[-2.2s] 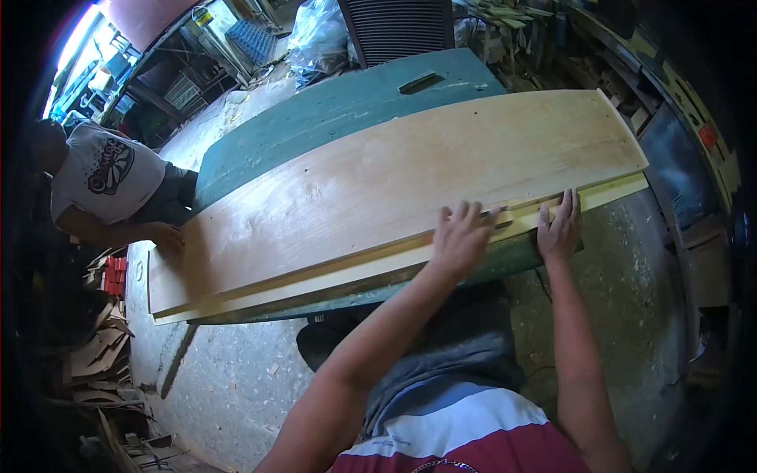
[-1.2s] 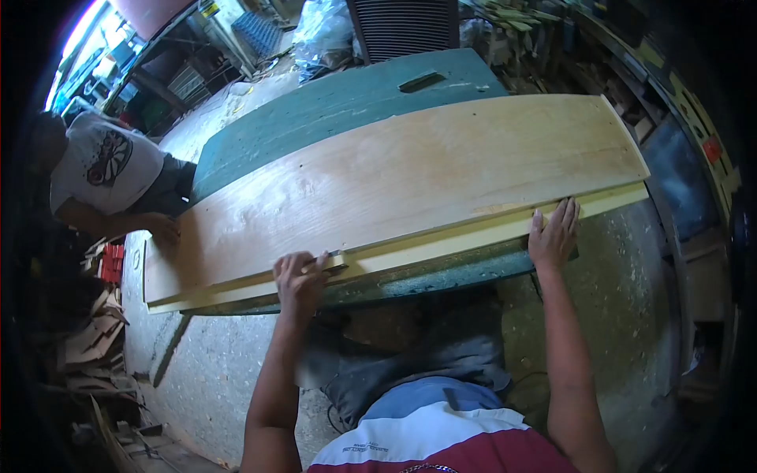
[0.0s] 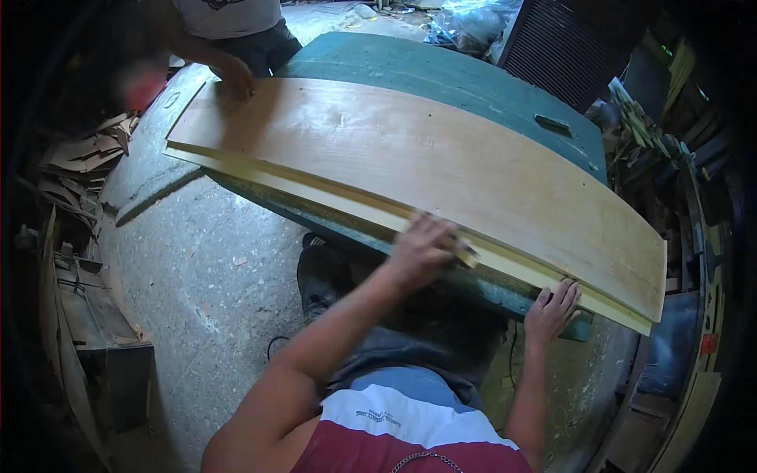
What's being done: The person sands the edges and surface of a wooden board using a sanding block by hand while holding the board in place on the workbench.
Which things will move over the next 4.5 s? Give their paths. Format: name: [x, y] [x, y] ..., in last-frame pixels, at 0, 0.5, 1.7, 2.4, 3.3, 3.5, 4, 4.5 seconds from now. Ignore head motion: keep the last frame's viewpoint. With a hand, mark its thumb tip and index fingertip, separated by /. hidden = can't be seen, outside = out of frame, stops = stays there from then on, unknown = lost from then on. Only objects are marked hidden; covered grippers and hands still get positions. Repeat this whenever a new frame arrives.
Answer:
wooden sanding block: [448, 242] [410, 225] [265, 173] [368, 206] [282, 174] [359, 203] [299, 189] [259, 174]
left hand: [448, 255]/[462, 245] [411, 237]/[429, 229] [269, 178]/[275, 169] [372, 215]/[386, 206] [296, 182]/[300, 173] [369, 217]/[379, 203] [297, 189]/[308, 186] [264, 178]/[269, 171]
right hand: [548, 289]/[568, 279] [545, 292]/[563, 279] [538, 241]/[556, 225] stops

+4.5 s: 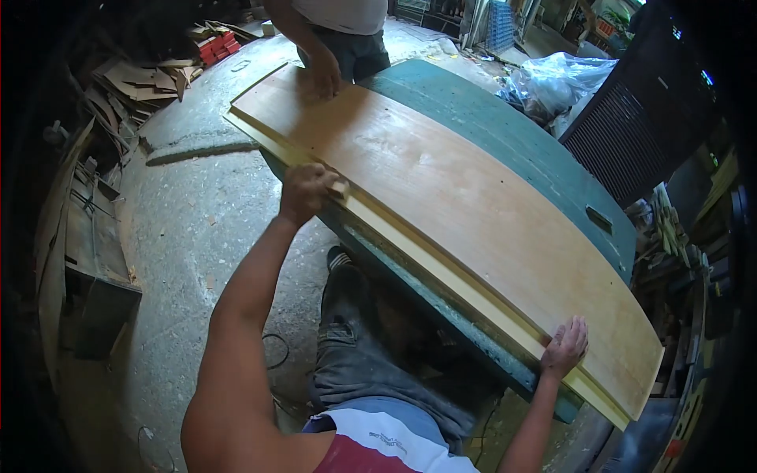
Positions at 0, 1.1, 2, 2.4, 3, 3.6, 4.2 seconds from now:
wooden sanding block: [328, 181] [431, 257] [379, 212] [338, 182] [408, 229] [430, 248] [469, 275]
left hand: [331, 187]/[339, 181] [428, 261]/[437, 257] [392, 230]/[401, 222] [345, 185]/[350, 181] [416, 251]/[429, 239] [441, 269]/[455, 257] [466, 293]/[485, 283]

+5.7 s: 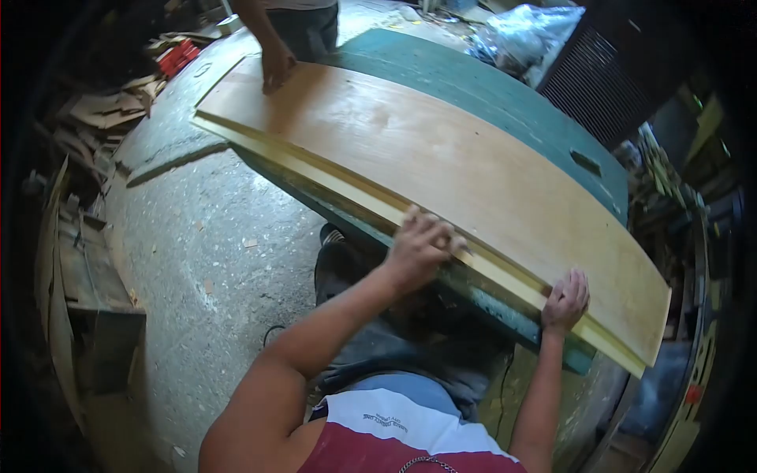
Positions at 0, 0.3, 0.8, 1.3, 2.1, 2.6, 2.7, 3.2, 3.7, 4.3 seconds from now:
wooden sanding block: [439, 234] [359, 187] [468, 239] [495, 255] [572, 309] [520, 273] [555, 298] [455, 234] [524, 277] [458, 229]
left hand: [441, 252]/[456, 245] [364, 200]/[372, 186] [463, 257]/[484, 240] [492, 270]/[509, 256] [562, 317]/[579, 307] [514, 285]/[534, 274] [550, 305]/[568, 295] [454, 250]/[472, 237] [522, 290]/[542, 280] [452, 244]/[474, 230]
right hand: [562, 282]/[574, 271] [560, 282]/[574, 271] [587, 300]/[600, 291] [594, 306]/[612, 297] [603, 310]/[609, 299] stops

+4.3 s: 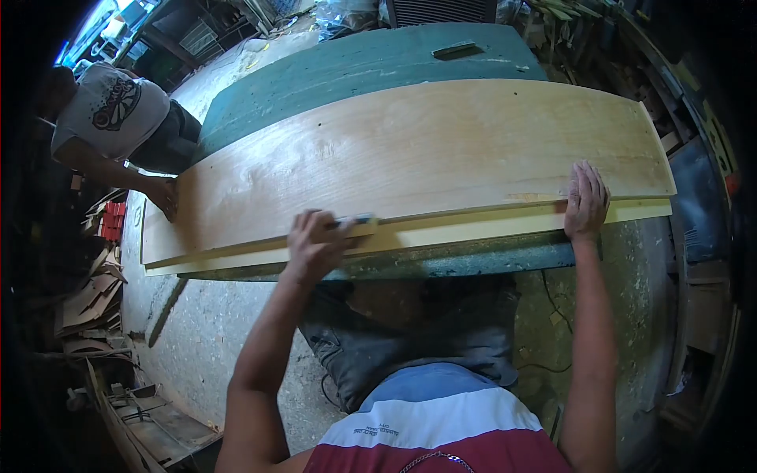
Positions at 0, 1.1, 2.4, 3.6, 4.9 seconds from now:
wooden sanding block: [344, 228] [303, 232] [289, 250] [347, 246] [266, 281]
left hand: [354, 242]/[355, 221] [310, 240]/[312, 223] [297, 257]/[291, 242] [351, 255]/[348, 235] [273, 293]/[259, 277]
right hand: [575, 182]/[578, 164] [571, 182]/[576, 163] [568, 213]/[594, 202] [510, 242]/[528, 221] [371, 300]/[364, 277]

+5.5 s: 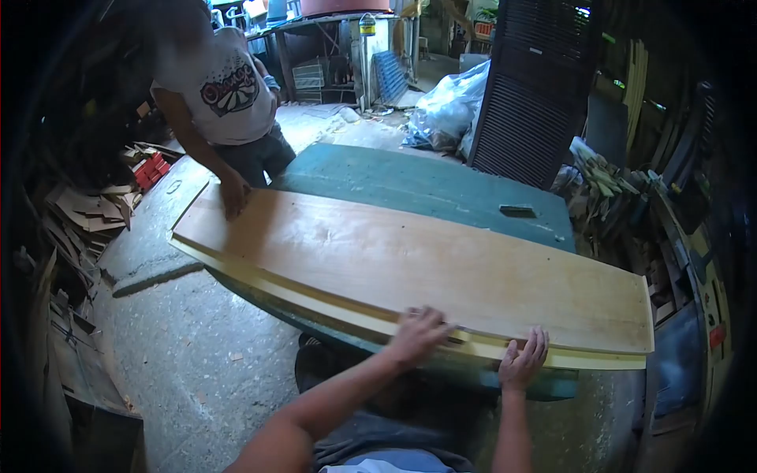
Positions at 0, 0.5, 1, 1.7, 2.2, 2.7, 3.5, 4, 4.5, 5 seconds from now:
wooden sanding block: [440, 331] [388, 269] [398, 270] [399, 270] [398, 271] [397, 271] [396, 271] [398, 271] [372, 256] [371, 257]
left hand: [442, 339]/[456, 325] [389, 277]/[395, 262] [399, 280]/[404, 265] [397, 281]/[403, 264] [396, 283]/[404, 265] [396, 279]/[403, 264] [398, 281]/[404, 262] [393, 277]/[405, 263] [372, 267]/[376, 250] [370, 266]/[374, 249]
right hand: [515, 341]/[534, 329] [514, 341]/[533, 329] [515, 342]/[532, 329] [514, 343]/[531, 331] [519, 356]/[499, 342] [654, 314]/[670, 304] [497, 365]/[511, 348] [375, 378]/[383, 352] [336, 364]/[352, 330] [461, 362]/[495, 344]

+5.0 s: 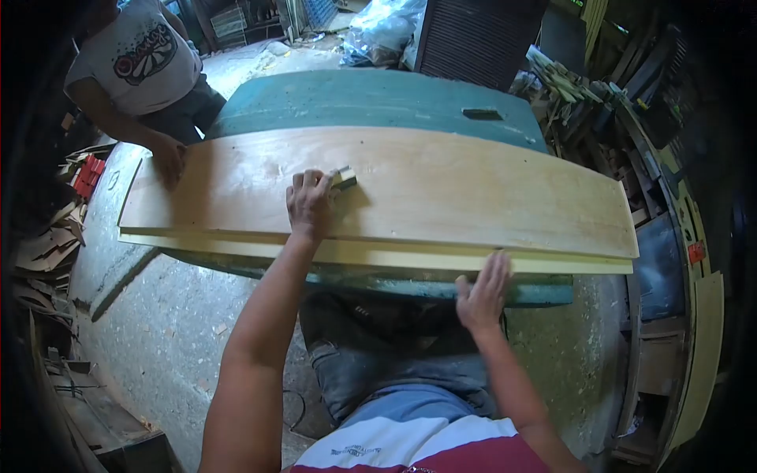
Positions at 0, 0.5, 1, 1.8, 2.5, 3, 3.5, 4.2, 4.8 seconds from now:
wooden sanding block: [332, 182] [332, 182] [330, 182] [330, 181] [328, 182] [328, 183] [331, 180] [459, 253] [486, 255]
left hand: [334, 193]/[335, 173] [334, 189]/[337, 172] [330, 192]/[330, 173] [333, 190]/[330, 174] [330, 193]/[331, 173] [327, 191]/[330, 173] [332, 189]/[335, 173] [451, 270]/[463, 246] [353, 200]/[355, 187]
right hand: [454, 280]/[487, 256] [422, 288]/[428, 256] [539, 294]/[552, 271] [614, 277]/[616, 263] [614, 264]/[623, 262] [586, 270]/[590, 264] [521, 283]/[547, 270] [469, 271]/[472, 248] [472, 265]/[479, 242]

